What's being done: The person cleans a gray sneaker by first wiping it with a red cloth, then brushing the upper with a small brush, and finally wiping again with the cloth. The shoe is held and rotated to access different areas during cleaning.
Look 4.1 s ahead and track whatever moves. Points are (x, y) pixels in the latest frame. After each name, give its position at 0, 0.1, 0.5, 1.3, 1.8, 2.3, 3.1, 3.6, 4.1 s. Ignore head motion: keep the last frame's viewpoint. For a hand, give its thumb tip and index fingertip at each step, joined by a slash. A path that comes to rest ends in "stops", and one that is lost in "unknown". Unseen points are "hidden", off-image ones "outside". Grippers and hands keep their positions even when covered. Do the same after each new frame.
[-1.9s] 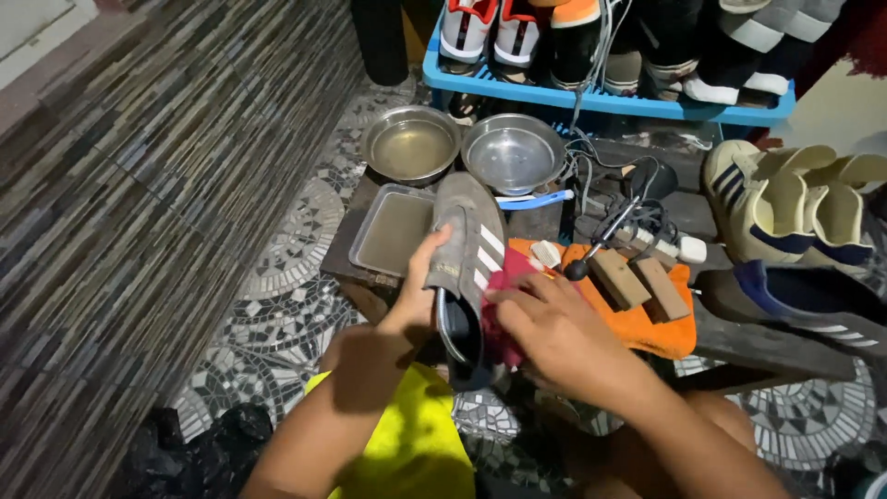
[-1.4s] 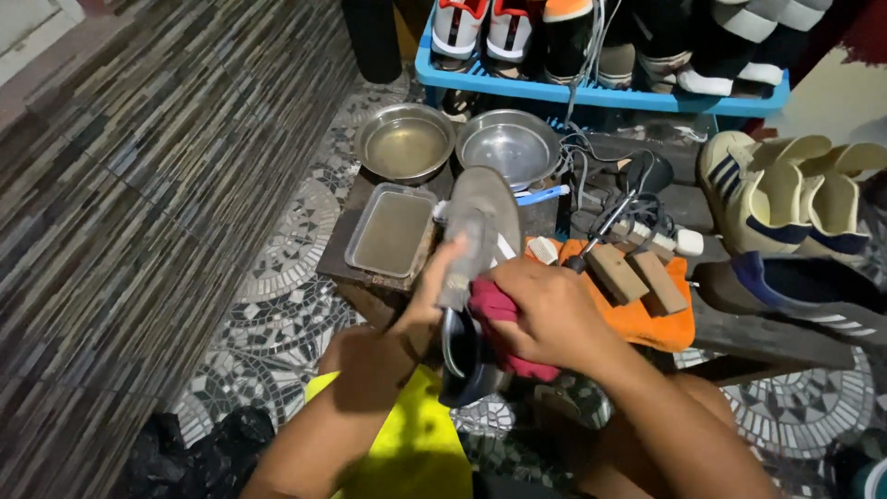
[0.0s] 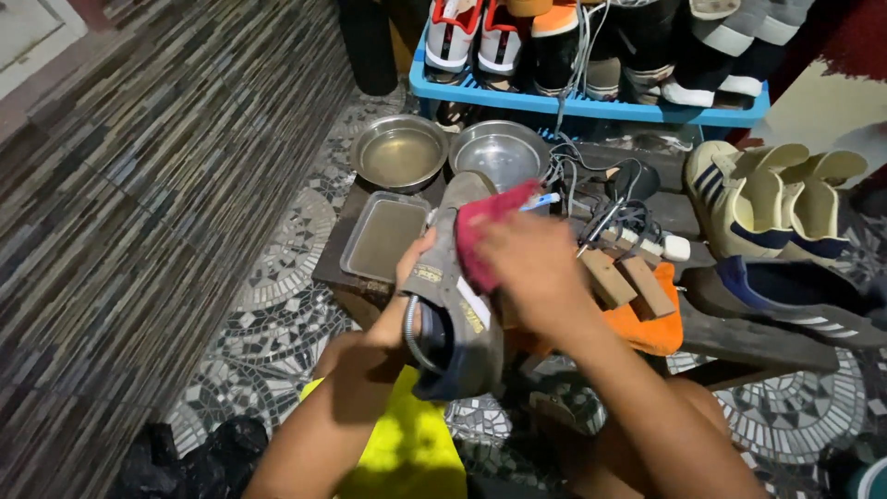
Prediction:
gray sneaker with white stripes: (455, 284) (448, 281) (434, 274) (440, 280) (446, 279) (432, 272) (417, 261) (419, 260) (409, 255)
red cloth: (488, 229) (483, 238) (538, 296) (484, 240) (501, 250) (500, 262) (506, 257) (490, 285) (479, 286)
left hand: (431, 226)/(465, 230) (425, 226)/(458, 229) (418, 235)/(453, 238) (435, 241)/(458, 245) (435, 235)/(463, 248) (406, 226)/(431, 237) (384, 224)/(412, 235) (393, 216)/(418, 231) (375, 201)/(404, 218)
right hand: (482, 247)/(473, 236) (470, 276)/(463, 262) (529, 295)/(528, 267) (468, 287)/(449, 270) (486, 295)/(468, 277) (480, 304)/(472, 289) (484, 296)/(476, 274) (485, 317)/(474, 303) (477, 310)/(465, 287)

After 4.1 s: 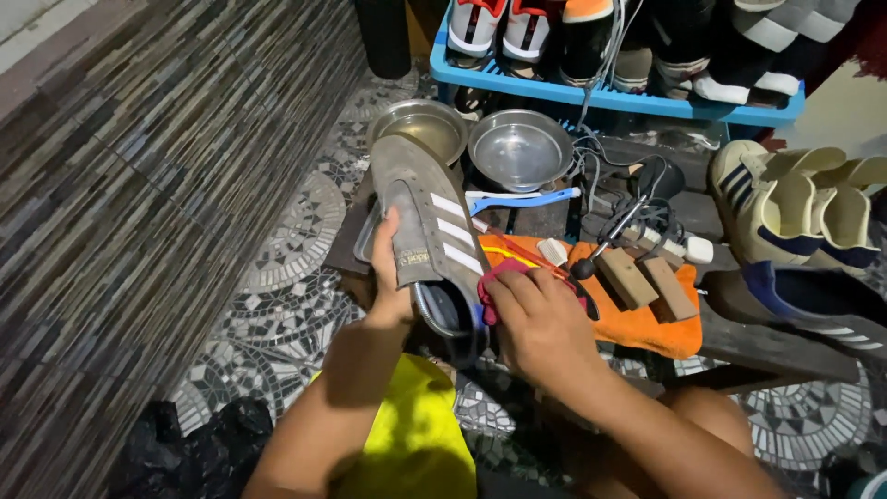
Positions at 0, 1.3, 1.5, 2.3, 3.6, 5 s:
gray sneaker with white stripes: (431, 247) (443, 253) (438, 251) (437, 250) (447, 267) (419, 254)
red cloth: (502, 281) (503, 257) (501, 246) (545, 259) (649, 203) (699, 252)
yellow stick tool: (507, 254) (507, 254) (507, 254) (507, 254) (507, 254) (539, 240)
red toothbrush: (516, 247) (516, 247) (516, 247) (516, 247) (516, 247) (536, 224)
left hand: (399, 190)/(428, 209) (425, 234)/(432, 214) (419, 228)/(425, 207) (417, 217)/(435, 206) (412, 220)/(442, 221) (376, 225)/(406, 228)
right hand: (499, 306)/(487, 282) (509, 269)/(481, 245) (498, 283)/(477, 261) (515, 290)/(510, 275) (678, 201)/(687, 167) (561, 264)/(566, 264)

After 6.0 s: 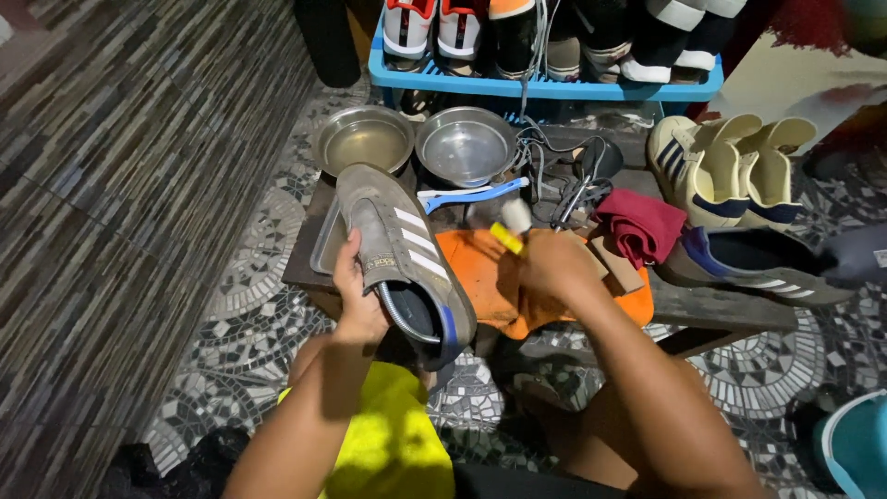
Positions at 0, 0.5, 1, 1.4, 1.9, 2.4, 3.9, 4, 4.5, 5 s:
gray sneaker with white stripes: (403, 261) (416, 261) (419, 261) (425, 245) (443, 246) (487, 277) (473, 285) (474, 285) (474, 284) (481, 283)
yellow stick tool: (507, 238) (564, 170) (528, 180) stops
red toothbrush: (505, 197) (516, 187) stops
small white block: (516, 215) (541, 200) (567, 185) stops
left hand: (362, 230)/(391, 226) (373, 225)/(405, 223) (379, 227)/(406, 222) (402, 224)/(383, 235) (332, 261)/(372, 226) (463, 315)/(449, 250) (462, 265)/(470, 235) (465, 269)/(470, 234) (460, 272)/(489, 216) (458, 263)/(480, 246)
right hand: (525, 279)/(537, 267) (529, 172)/(527, 182) (527, 185)/(537, 198) (479, 306)/(478, 245) (512, 242)/(511, 204) (494, 248)/(490, 203) (478, 250)/(486, 241) (476, 253)/(485, 238) (490, 259)/(489, 257) (492, 246)/(491, 240)

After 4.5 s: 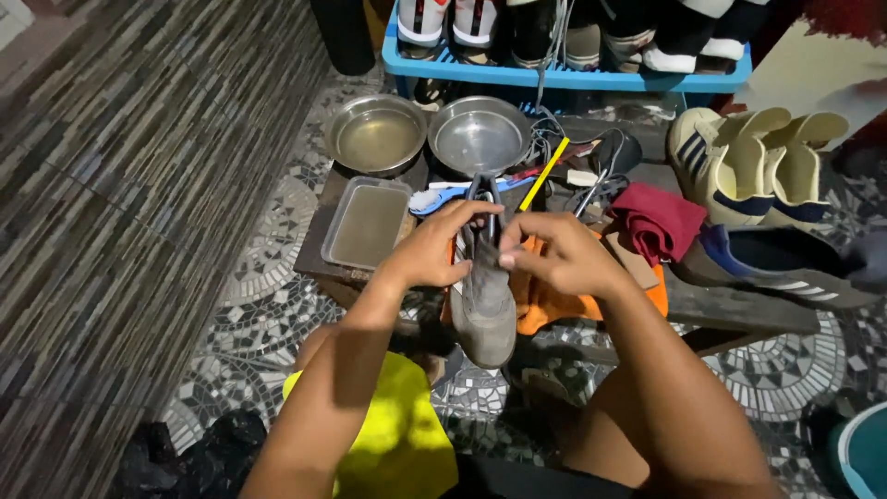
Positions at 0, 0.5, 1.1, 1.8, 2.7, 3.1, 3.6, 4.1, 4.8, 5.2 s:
left hand: (469, 265)/(500, 209) (468, 256)/(491, 239) (488, 253)/(486, 241) (484, 286)/(484, 274) (484, 292)/(487, 271) (499, 291)/(475, 286) (504, 286)/(504, 269) (486, 226)/(496, 246) stops
right hand: (500, 253)/(500, 251) (503, 240)/(502, 233) (508, 271)/(513, 264) (520, 293)/(508, 294) (490, 229)/(500, 233) (493, 229)/(506, 234) (519, 256)/(528, 258) (525, 245)/(531, 256) (496, 234)/(520, 248) (497, 291)/(516, 240)

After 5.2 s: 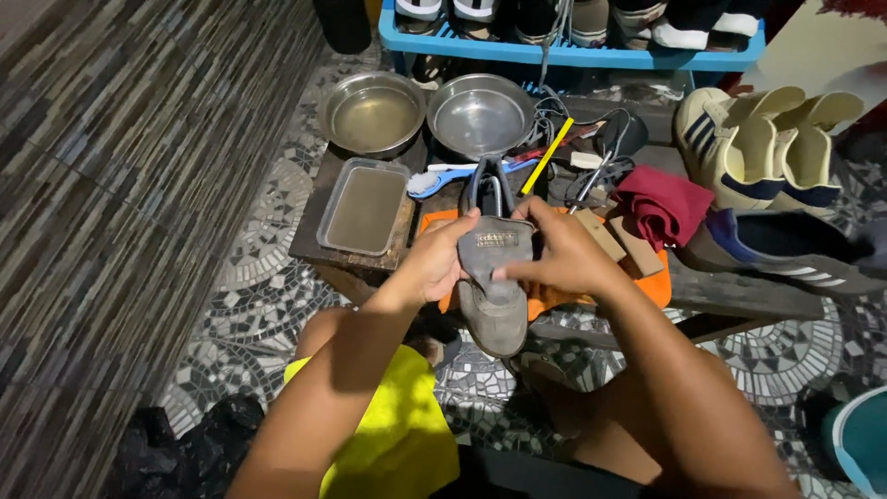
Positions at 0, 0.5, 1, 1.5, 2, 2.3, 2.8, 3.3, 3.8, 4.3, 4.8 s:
small wooden brush: (638, 245) (638, 242) (639, 239) (634, 228) (557, 124) (479, 86) (462, 92) (461, 78) (479, 72) (476, 58) (509, 70)
left hand: (484, 207)/(493, 230) (475, 217)/(484, 242) (508, 246)/(509, 234) (497, 227)/(496, 240) (498, 227)/(503, 239) (499, 227)/(503, 237) (505, 231)/(502, 248) (502, 232)/(501, 248) (498, 227)/(494, 247) (494, 236)/(492, 253) (497, 245)/(500, 251)
right hand: (498, 276)/(518, 224) (559, 206)/(554, 202) (627, 243)/(632, 228) (626, 258)/(641, 218) (593, 166)/(584, 117) (501, 108)/(496, 83) (489, 117)/(481, 96) (483, 90)/(480, 81) (479, 98)/(500, 86) (492, 81)/(499, 60) (517, 84)/(524, 67)

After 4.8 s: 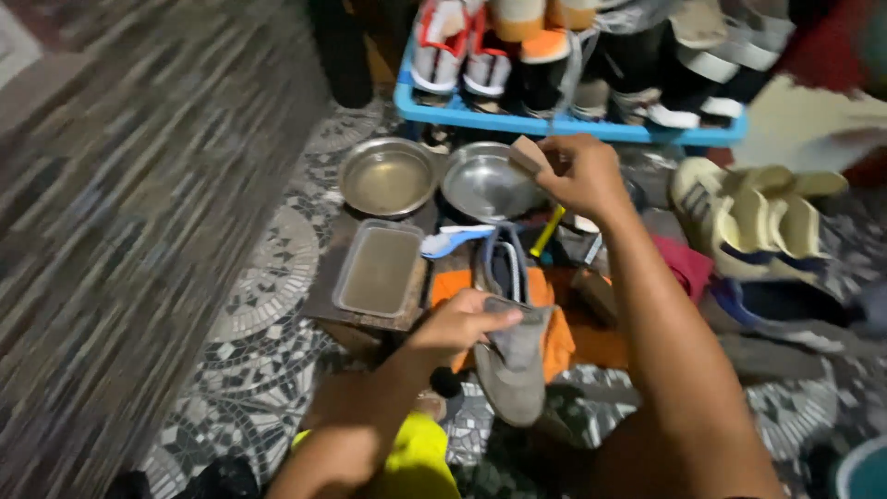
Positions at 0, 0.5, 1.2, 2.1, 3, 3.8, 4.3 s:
gray sneaker with white stripes: (509, 327) (515, 328) (519, 329) (510, 331) (507, 330) (502, 309) (506, 325)
small wooden brush: (532, 157) (653, 244) (655, 247) (581, 316) (550, 329) (515, 337) (545, 322)
left hand: (518, 315)/(519, 320) (519, 308)/(523, 321) (520, 306)/(520, 322) (495, 299)/(505, 318) (515, 332)/(518, 313) stops
right hand: (533, 163)/(539, 147) (662, 263)/(666, 248) (659, 276)/(663, 264) (578, 338)/(590, 303) (542, 338)/(560, 313) (496, 360)/(497, 338) (539, 330)/(555, 309)

